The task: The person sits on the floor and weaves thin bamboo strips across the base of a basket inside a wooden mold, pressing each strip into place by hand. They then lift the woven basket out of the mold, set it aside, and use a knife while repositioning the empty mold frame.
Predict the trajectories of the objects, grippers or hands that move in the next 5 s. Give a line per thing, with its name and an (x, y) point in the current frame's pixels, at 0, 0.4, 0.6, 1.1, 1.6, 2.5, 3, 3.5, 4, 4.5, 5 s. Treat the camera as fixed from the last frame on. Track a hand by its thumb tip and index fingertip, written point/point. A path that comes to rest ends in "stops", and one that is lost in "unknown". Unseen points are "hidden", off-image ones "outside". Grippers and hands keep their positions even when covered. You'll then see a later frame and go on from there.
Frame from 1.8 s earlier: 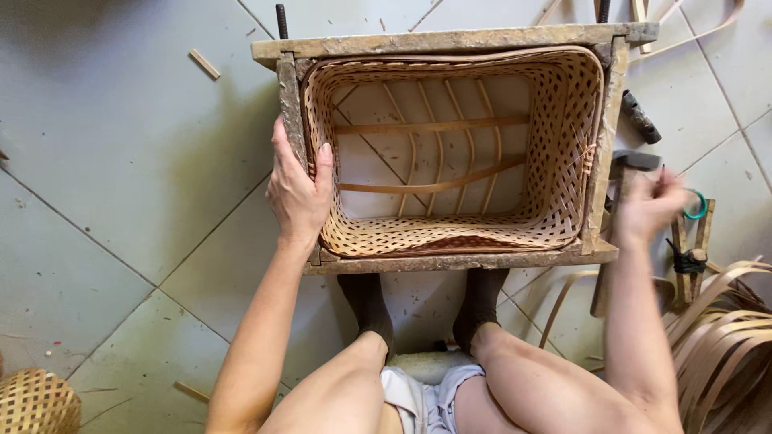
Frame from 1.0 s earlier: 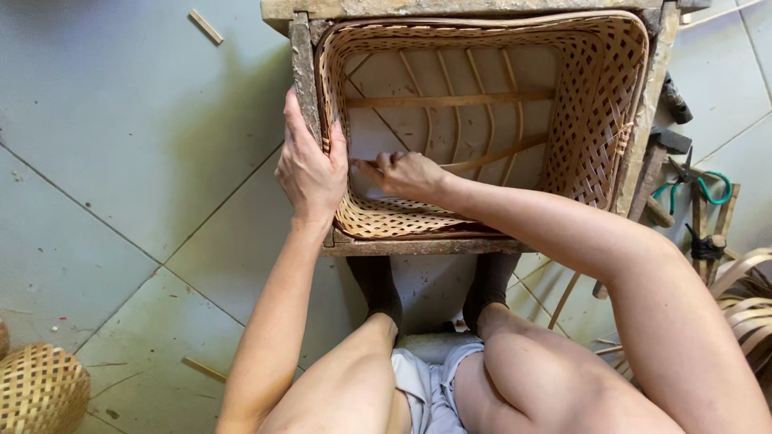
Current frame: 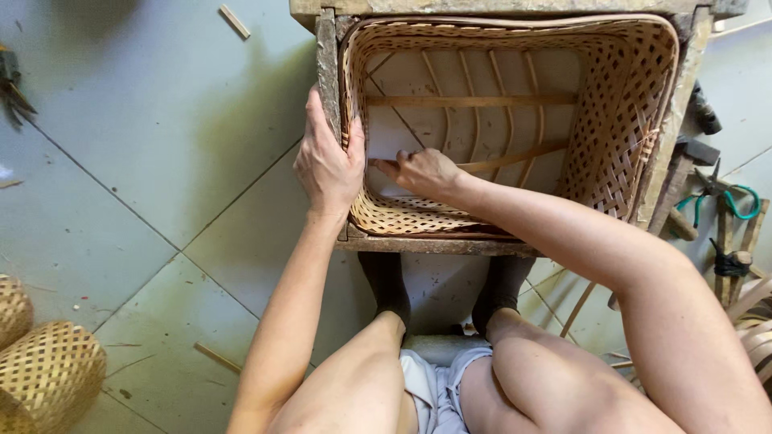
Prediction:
wooden mold holding a basket with bamboo ribs: (504, 127) (497, 134) (472, 141) (452, 158) (458, 151) (451, 127) (461, 121) (457, 119) (445, 123) (433, 125) (158, 176)
left hand: (356, 118)/(309, 82) (326, 116)/(306, 92) (314, 137)/(308, 111) (304, 169)/(308, 144) (277, 176)/(272, 154) (382, 247)/(385, 218) (344, 230)/(322, 190) (331, 80)/(309, 30) (431, 50)/outside (369, 24)/outside (306, 144)/(243, 86)
right hand: (402, 170)/(373, 162) (410, 180)/(388, 158) (644, 85)/(630, 76) (615, 173)/(627, 151) (636, 168)/(646, 140) (602, 183)/(616, 167) (561, 236)/(572, 219) (605, 246)/(615, 230) (589, 247)/(598, 232) (554, 216)/(557, 200) (384, 245)/(373, 216)

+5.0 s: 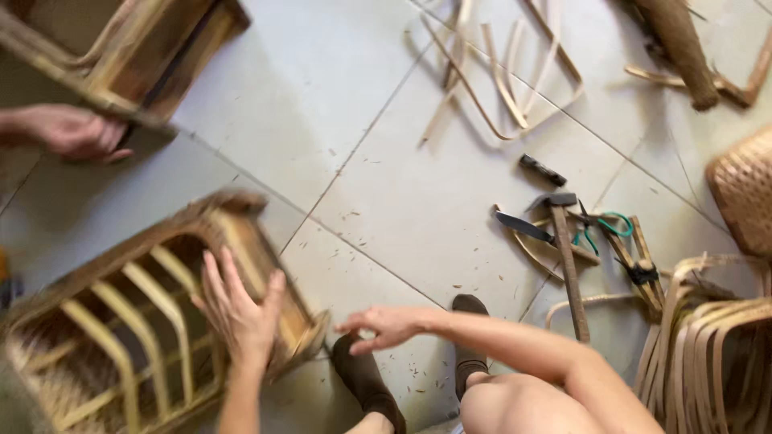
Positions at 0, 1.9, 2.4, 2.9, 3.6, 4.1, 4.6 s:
wooden mold holding a basket with bamboo ribs: (157, 332) (159, 289) (64, 374) (54, 374) stops
bunch of bamboo strips with a rectangular hoop: (501, 66) (629, 217) (618, 232) (574, 237) stops
left hand: (273, 276)/(218, 248) (208, 313)/(196, 291) (168, 347)/(160, 332) (163, 178)/(158, 155) (200, 150)/(203, 145) (206, 135)/(218, 132) (199, 142)/(209, 137)
right hand: (357, 342)/(343, 320) (556, 245)/(570, 226) (566, 260)/(597, 231) (433, 315)/(424, 306) (416, 288)/(413, 286) stops

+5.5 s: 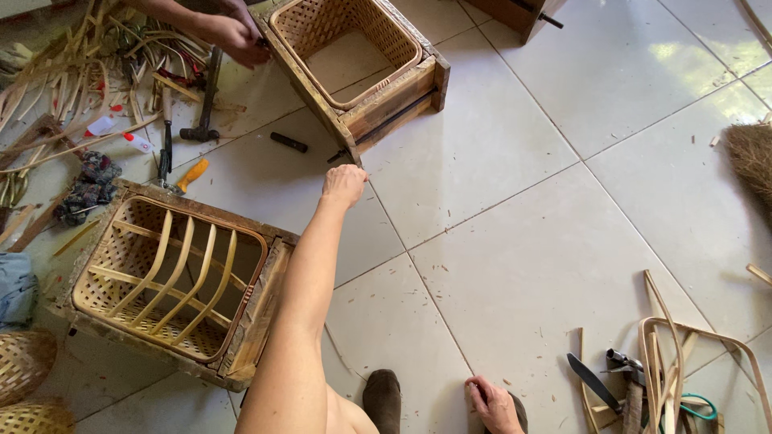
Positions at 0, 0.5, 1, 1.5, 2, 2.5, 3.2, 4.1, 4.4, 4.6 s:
wooden mold holding a bottomless woven basket: (352, 58) (352, 58) (352, 58) (519, 182) (539, 208) (520, 231) (495, 272) (512, 285) (515, 288) (514, 290)
knife with black blade and wooden handle: (609, 398) (609, 398) (609, 398) (609, 398) (609, 398) (609, 398) (609, 398) (609, 398) (609, 398) outside
hammer with wooden handle: (633, 401) (633, 401) (633, 401) (633, 401) (633, 401) (633, 401) (633, 401) (633, 401) outside (659, 416)
left hand: (363, 177)/(370, 177) (358, 177)/(367, 176) (345, 157)/(351, 142) (414, 249)/(430, 196) (431, 217)/(458, 206) (439, 278)/(434, 274) (382, 365)/(380, 333) (474, 383)/(478, 367) (476, 380)/(476, 367) (475, 375)/(475, 363)
right hand: (468, 381)/(465, 380) (468, 381)/(465, 379) (469, 383)/(467, 381) (469, 393)/(467, 388) (464, 382)/(460, 372) (457, 351)/(447, 338) (518, 416)/(552, 384) outside/(593, 422) outside outside/(621, 427)

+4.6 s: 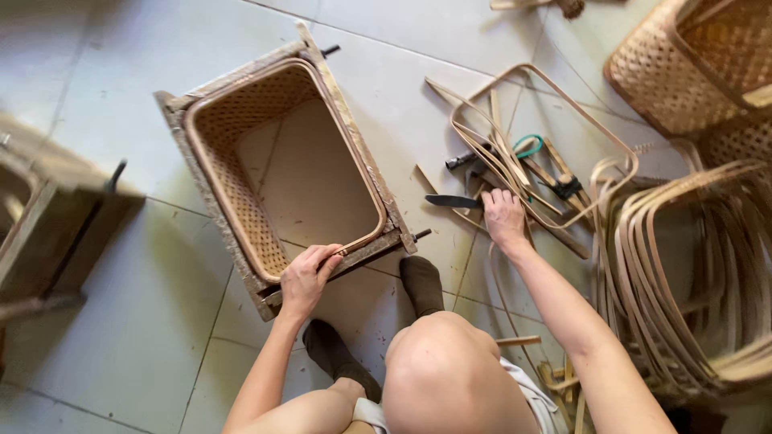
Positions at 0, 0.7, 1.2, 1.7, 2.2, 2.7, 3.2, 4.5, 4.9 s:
knife with black blade and wooden handle: (475, 204) (443, 257) (415, 232) (372, 107) (364, 92) (370, 113) (378, 120) (442, 240) (416, 224)
left hand: (340, 256)/(337, 247) (359, 247)/(352, 242) (360, 246)/(354, 243) (400, 194)/(366, 163) (401, 194)/(369, 161) (402, 195)/(369, 161) (401, 194)/(369, 161) (362, 249)/(362, 235) (354, 249)/(354, 240)
right hand: (485, 201)/(480, 191) (440, 258)/(431, 236) (421, 254)/(419, 223) (364, 102)/(357, 76) (355, 90)/(342, 65) (359, 110)/(352, 84) (367, 118)/(360, 92) (436, 237)/(424, 210) (435, 245)/(418, 209)

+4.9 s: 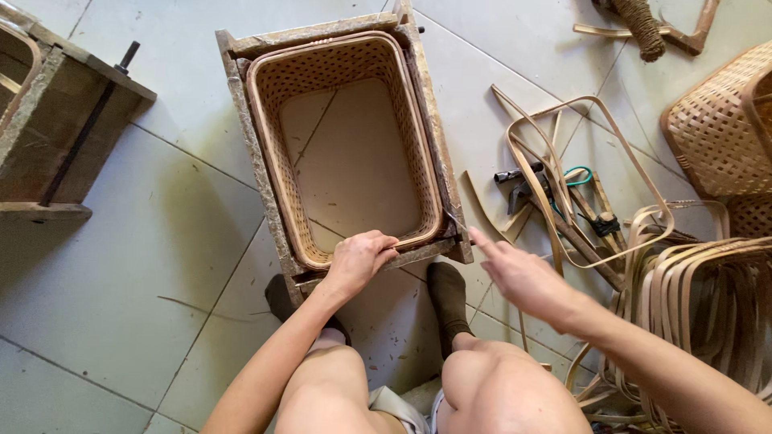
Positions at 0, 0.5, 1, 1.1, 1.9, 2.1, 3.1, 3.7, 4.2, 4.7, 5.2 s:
wooden mold holding a bottomless woven basket: (344, 149) (346, 148) (349, 146) (348, 144) (334, 159) (337, 158) (333, 160) (380, 178) (350, 94) (312, 19) (298, 20)
knife with black blade and wooden handle: (475, 244) (428, 257) (472, 231) (497, 195) (518, 203) (518, 203) (518, 203) (506, 232) (476, 227) (471, 181) (462, 174)
left hand: (395, 252)/(394, 242) (331, 269)/(334, 254) (349, 266)/(347, 252) (368, 261)/(367, 245) (409, 262)/(406, 246) (408, 262)/(404, 248) (379, 283)/(393, 248) (402, 268)/(396, 228) (369, 3)/outside outside outside
right hand: (487, 267)/(474, 227) (456, 274)/(421, 251) (486, 241)/(457, 228) (494, 201)/(475, 188) (466, 244)/(453, 253) (456, 283)/(450, 248) (487, 258)/(487, 225) (507, 248)/(511, 225) (473, 245)/(469, 216) (476, 193)/(468, 164) (458, 191)/(452, 163)

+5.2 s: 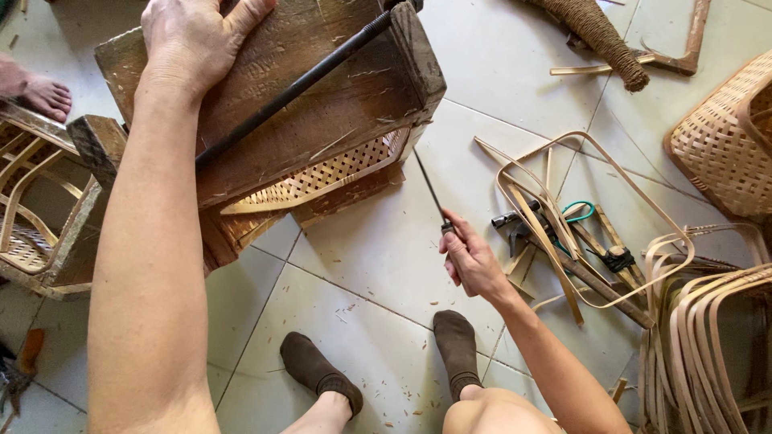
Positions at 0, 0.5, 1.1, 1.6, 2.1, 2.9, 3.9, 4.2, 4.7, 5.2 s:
wooden mold holding a bottomless woven basket: (277, 115) (277, 116) (269, 115) (274, 112) (277, 106) (314, 158) (367, 235) (337, 208) (337, 208) (329, 209)
knife with black blade and wooden handle: (446, 224) (444, 219) (446, 196) (446, 241) (453, 232) (503, 258) (492, 285) (488, 296) stops
left hand: (275, 5)/(230, 3) (267, 4)/(231, 15) (264, 1)/(221, 2) outside outside (326, 104)/(281, 52) (425, 344)/(417, 310) (387, 310)/(385, 284) (316, 282)/(283, 237) (293, 276)/(265, 241)
right hand: (447, 239)/(441, 212) (446, 231)/(439, 205) (449, 225)/(445, 191) (473, 248)/(447, 225) (479, 233)/(449, 218) (498, 268)/(494, 250) (496, 279)/(476, 267) (456, 282)/(444, 282) (434, 249)/(442, 214) (419, 221)/(406, 176)

